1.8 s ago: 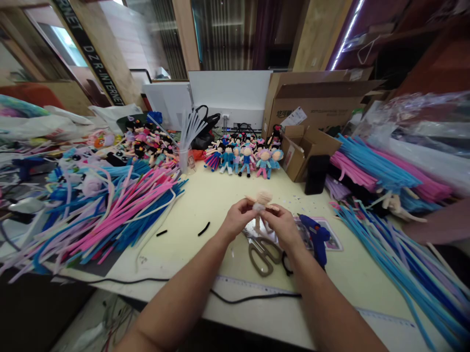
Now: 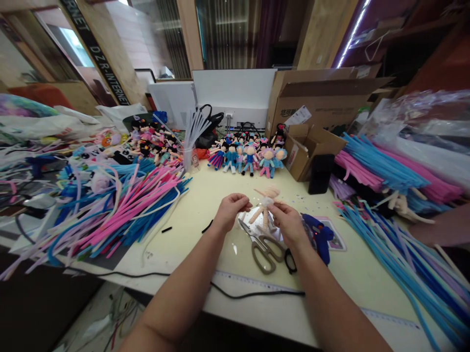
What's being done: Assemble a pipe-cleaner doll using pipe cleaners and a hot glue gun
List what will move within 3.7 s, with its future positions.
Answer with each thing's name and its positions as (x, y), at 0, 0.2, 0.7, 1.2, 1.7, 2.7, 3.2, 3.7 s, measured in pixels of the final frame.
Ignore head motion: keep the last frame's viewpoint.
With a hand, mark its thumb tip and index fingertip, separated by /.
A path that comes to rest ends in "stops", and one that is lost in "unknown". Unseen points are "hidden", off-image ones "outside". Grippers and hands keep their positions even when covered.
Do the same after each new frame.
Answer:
peach pipe-cleaner doll with white top: (267, 203) (267, 203) (269, 203) (272, 202) (272, 201) (273, 201) (280, 198) (260, 229)
left hand: (251, 198)/(248, 201) (250, 196)/(250, 199) (242, 193)/(238, 196) (238, 190)/(233, 196) (236, 198)/(241, 198) (237, 207)/(240, 203) (226, 195)/(228, 197) (289, 116)/(285, 111)
right hand: (267, 205)/(267, 207) (267, 205)/(266, 206) (269, 204)/(267, 204) (272, 203)/(272, 204) (272, 203)/(272, 203) (274, 203)/(273, 203) (278, 201)/(278, 202) (261, 229)/(258, 232)

